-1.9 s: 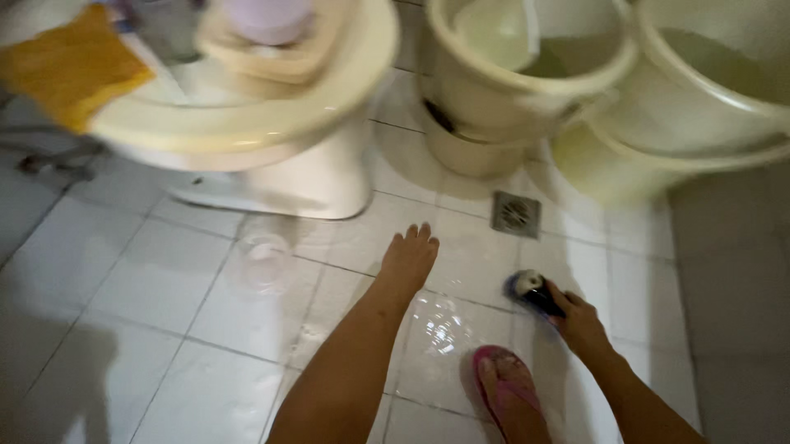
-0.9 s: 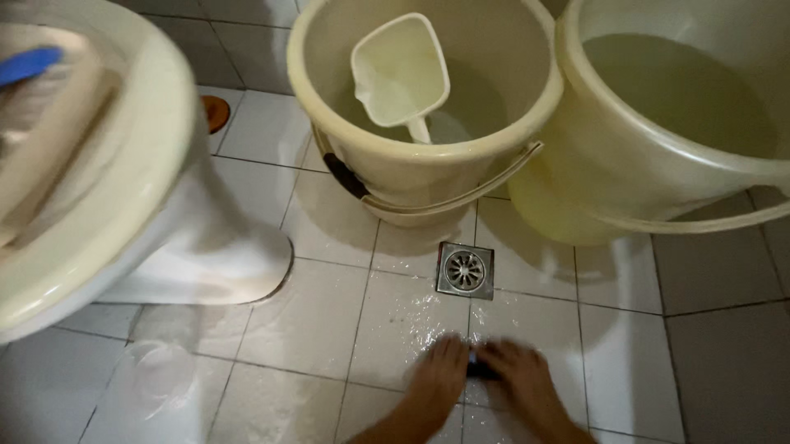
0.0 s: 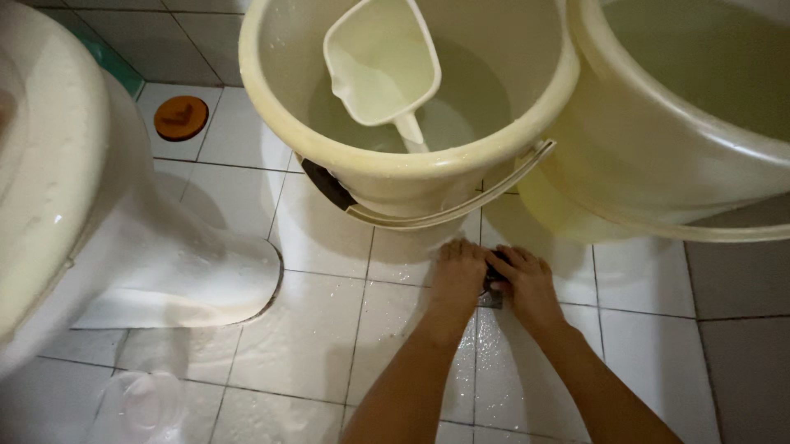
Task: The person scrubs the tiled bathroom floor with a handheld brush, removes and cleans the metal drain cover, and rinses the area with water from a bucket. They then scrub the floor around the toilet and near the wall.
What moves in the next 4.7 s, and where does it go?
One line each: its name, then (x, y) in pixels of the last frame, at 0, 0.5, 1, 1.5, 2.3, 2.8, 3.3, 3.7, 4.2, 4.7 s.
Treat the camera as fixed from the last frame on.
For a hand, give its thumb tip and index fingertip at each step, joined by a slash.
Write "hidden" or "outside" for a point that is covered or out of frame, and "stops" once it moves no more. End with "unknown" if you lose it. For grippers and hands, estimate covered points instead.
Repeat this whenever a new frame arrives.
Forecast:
black scrub brush with blue bristles: (491, 268) (552, 313) (612, 412) (642, 304) (645, 330) stops
beige bucket with black handle grip and dipper: (410, 105) (410, 105) (410, 105) (410, 105) (445, 91) (423, 103) (413, 153) (390, 181) (398, 229) (420, 326)
left hand: (472, 280)/(472, 260) (531, 317)/(534, 300) (604, 404)/(610, 376) (598, 337)/(612, 304) (467, 201)/(415, 147) (416, 187)/(404, 182) (430, 264)/(403, 252) (434, 319)/(412, 309) (481, 423)/(419, 394) outside
right hand: (498, 289)/(490, 260) (562, 328)/(551, 297) (620, 431)/(612, 384) (638, 330)/(657, 296) (538, 263)/(559, 228) (424, 160)/(431, 179) (427, 231)/(439, 242) (445, 271)/(455, 260) (451, 343)/(461, 332) (478, 418)/(475, 393)

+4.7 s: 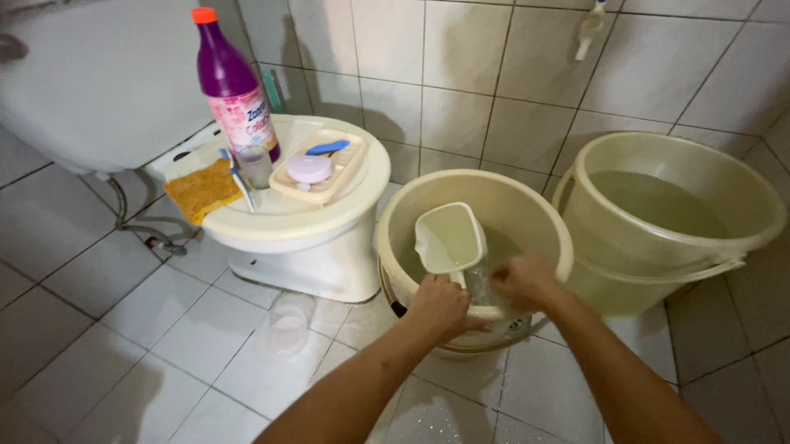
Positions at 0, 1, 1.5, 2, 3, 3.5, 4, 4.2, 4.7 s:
beige bucket with black handle grip and dipper: (473, 259) (478, 300) (488, 307) (470, 325) (226, 394) (161, 359) (107, 326) (106, 319) (70, 337)
left hand: (490, 335)/(453, 306) (428, 342)/(398, 330) (383, 300)/(359, 253) (344, 326)/(328, 271) (77, 383)/(97, 323) (8, 337)/(20, 299) outside outside (41, 267)/(36, 258)
right hand: (493, 286)/(492, 284) (549, 272)/(560, 248) (543, 258)/(530, 221) (526, 279)/(514, 238) (263, 381)/(283, 317) (182, 323)/(196, 283) (144, 265)/(157, 235) (140, 256)/(149, 229) (259, 312)/(254, 295)

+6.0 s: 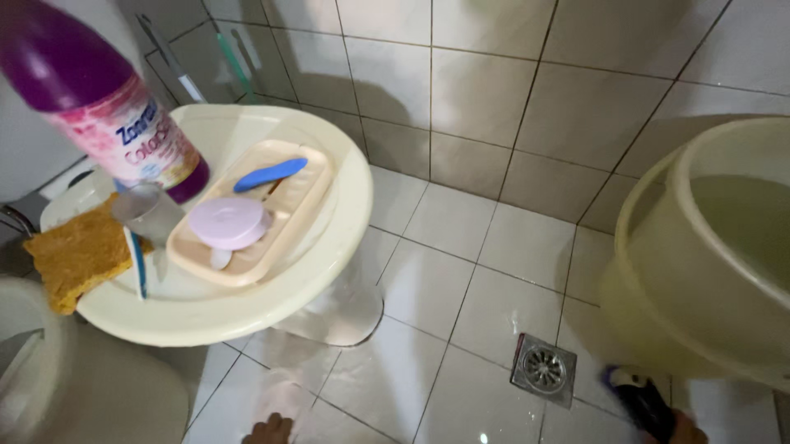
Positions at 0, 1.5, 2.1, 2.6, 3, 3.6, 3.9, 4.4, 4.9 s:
black scrub brush with blue bristles: (642, 402) (471, 328) (505, 278) (469, 319) (459, 244) (418, 234) (438, 311) (410, 295) (462, 300)
small clear plastic cup: hidden hidden (428, 317) (413, 338) stops
left hand: (291, 429)/(292, 418) (456, 215)/(453, 212) (432, 352)/(441, 332) (459, 313)/(461, 284) (448, 235)/(449, 217) (412, 229)/(407, 218) (425, 284)/(419, 269) (410, 269)/(399, 255) (465, 287)/(452, 274)
right hand: (633, 406)/(654, 387) (494, 332)/(485, 295) (520, 284)/(520, 255) (493, 314)/(472, 282) (471, 240)/(461, 217) (436, 217)/(420, 205) (451, 271)/(434, 255) (427, 275)/(407, 262) (463, 274)/(457, 265)

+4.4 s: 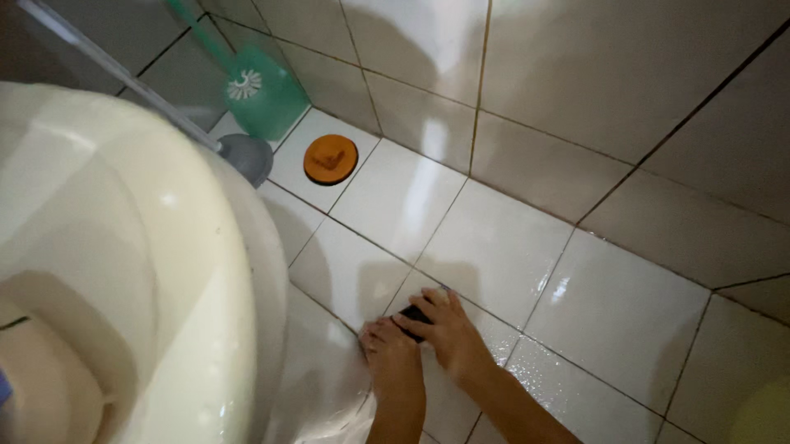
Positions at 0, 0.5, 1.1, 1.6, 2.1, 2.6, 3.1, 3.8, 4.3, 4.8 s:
black scrub brush with blue bristles: (411, 323) (478, 342) (529, 425) outside (597, 393) (591, 335) (534, 233) (419, 238) (388, 242) (372, 278)
left hand: (401, 322)/(387, 301) (481, 355)/(464, 328) (506, 422)/(508, 391) outside/(494, 422) (576, 385)/(584, 353) (574, 327)/(578, 306) (514, 239)/(514, 222) (409, 253)/(398, 234) (388, 261)/(363, 236) (367, 285)/(347, 262)
right hand: (425, 335)/(396, 316) (478, 348)/(472, 327) outside/(523, 408) outside/(512, 433) (622, 431)/(609, 374) (607, 352)/(607, 319) (538, 259)/(538, 231) (425, 253)/(409, 227) (397, 262)/(380, 235) (377, 305)/(366, 273)

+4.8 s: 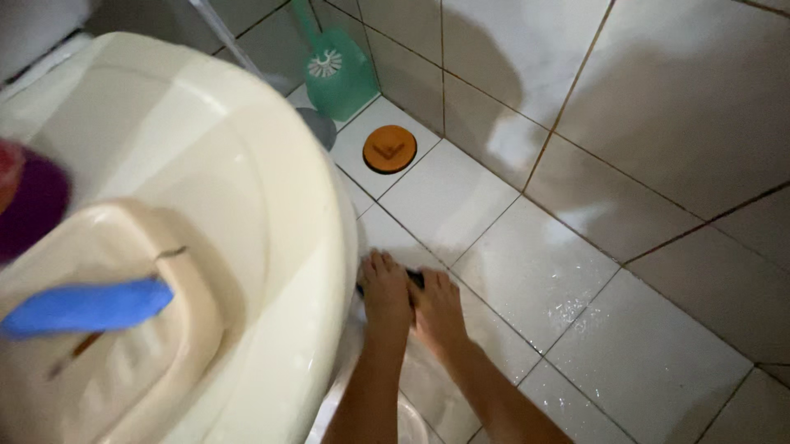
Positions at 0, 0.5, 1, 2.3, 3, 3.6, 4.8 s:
black scrub brush with blue bristles: (410, 281) (450, 293) (457, 236) (587, 306) (445, 184) (488, 321) outside
left hand: (402, 286)/(388, 260) (429, 306)/(425, 276) (441, 244)/(438, 208) (568, 302)/(570, 273) (444, 264)/(436, 221) (440, 303)/(443, 257) (546, 434)/(554, 401)
right hand: (411, 308)/(407, 276) (466, 296)/(462, 281) (472, 245)/(459, 213) (582, 309)/(591, 292) (446, 214)/(452, 178) (503, 353)/(506, 325) outside/(569, 423)

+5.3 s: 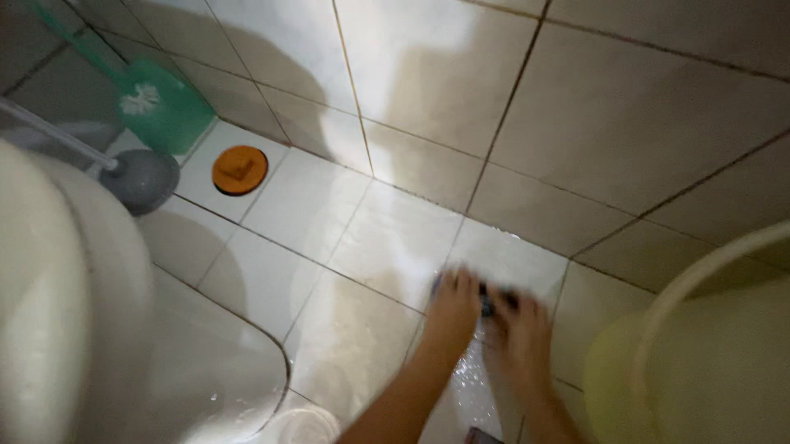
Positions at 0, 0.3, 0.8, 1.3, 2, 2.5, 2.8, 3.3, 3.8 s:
black scrub brush with blue bristles: (489, 300) (439, 356) (377, 334) (477, 257) (511, 278) (469, 404) outside outside outside
translucent pale yellow bucket: (697, 352) (697, 352) (697, 352) (697, 352) (697, 352) (697, 352) (697, 352) (697, 352) outside
left hand: (463, 296)/(465, 268) (417, 362)/(416, 329) (356, 345)/(356, 313) (465, 267)/(458, 237) (500, 293)/(494, 259) (433, 383)/(446, 353) (514, 417)/(534, 388) outside outside/(771, 358)
right hand: (499, 337)/(492, 298) (456, 374)/(439, 338) (393, 352)/(371, 318) (480, 282)/(475, 250) (511, 303)/(515, 270) (490, 434)/(485, 377) outside outside outside

